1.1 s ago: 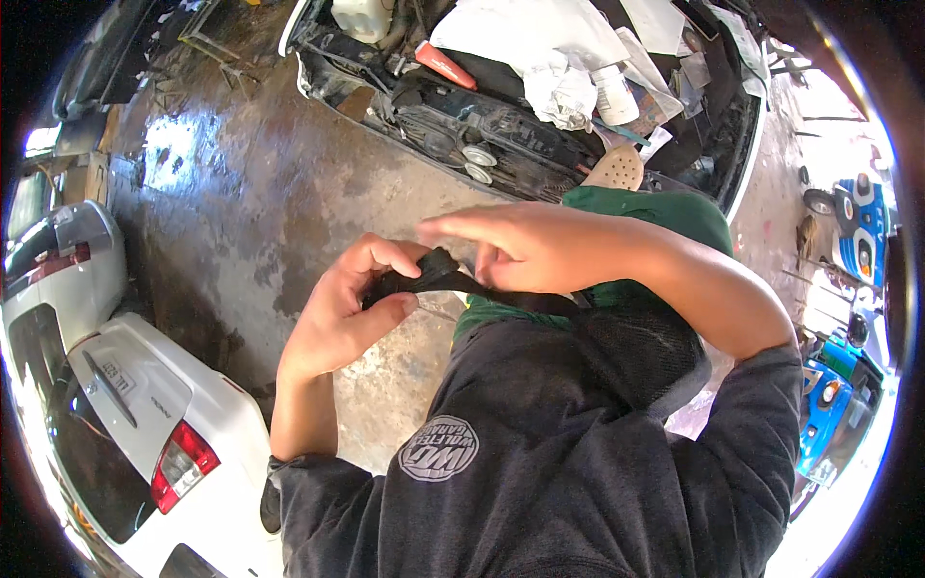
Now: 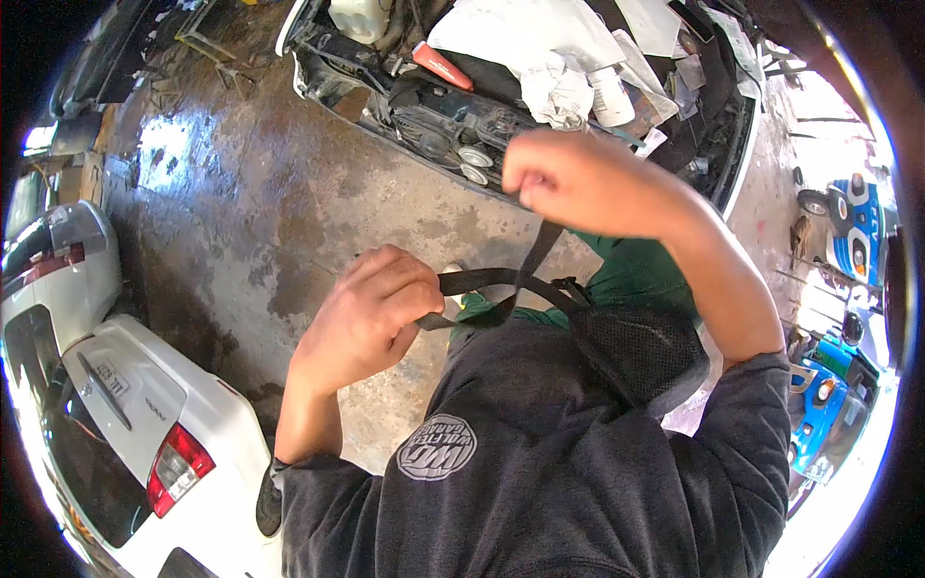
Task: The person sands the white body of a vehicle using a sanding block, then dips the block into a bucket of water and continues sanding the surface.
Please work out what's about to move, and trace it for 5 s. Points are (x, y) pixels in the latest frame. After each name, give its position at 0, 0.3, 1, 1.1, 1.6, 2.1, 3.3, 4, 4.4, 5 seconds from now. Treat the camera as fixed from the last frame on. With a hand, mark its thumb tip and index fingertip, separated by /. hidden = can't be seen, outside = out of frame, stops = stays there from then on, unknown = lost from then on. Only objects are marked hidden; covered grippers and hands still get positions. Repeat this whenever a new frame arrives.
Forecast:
left hand: (411, 314)/(428, 304) (410, 309)/(420, 304) (431, 313)/(447, 303) (442, 320)/(460, 311) (432, 307)/(444, 301) (450, 292)/(457, 261) (236, 160)/(248, 156) (414, 262)/(463, 221) (442, 305)/(440, 295) (421, 246)/(399, 221)
right hand: (533, 193)/(515, 191) (506, 269)/(475, 259) (492, 162)/(480, 171) (479, 189)/(486, 191) (503, 282)/(472, 268) (487, 257)/(460, 253) (470, 339)/(504, 332) (478, 265)/(470, 257) (490, 288)/(500, 271) (480, 278)/(456, 211)

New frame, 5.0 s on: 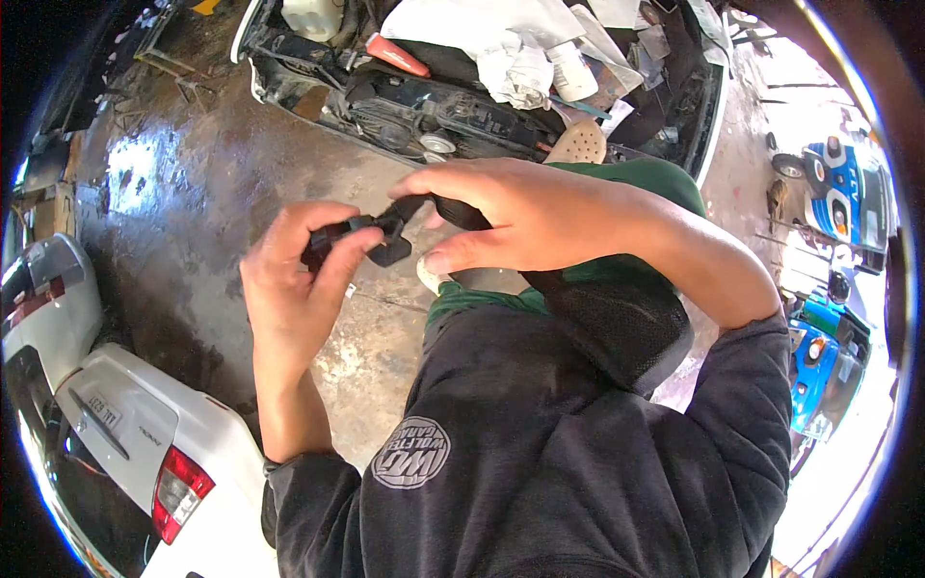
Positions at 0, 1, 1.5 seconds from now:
black mesh waist bag with strap: (607, 318) (584, 316) (581, 323)
left hand: (373, 239)/(347, 216) (391, 229)/(375, 218) (512, 351)/(520, 307)
right hand: (436, 265)/(406, 198) (691, 275)/(670, 284) (684, 316)/(643, 311)

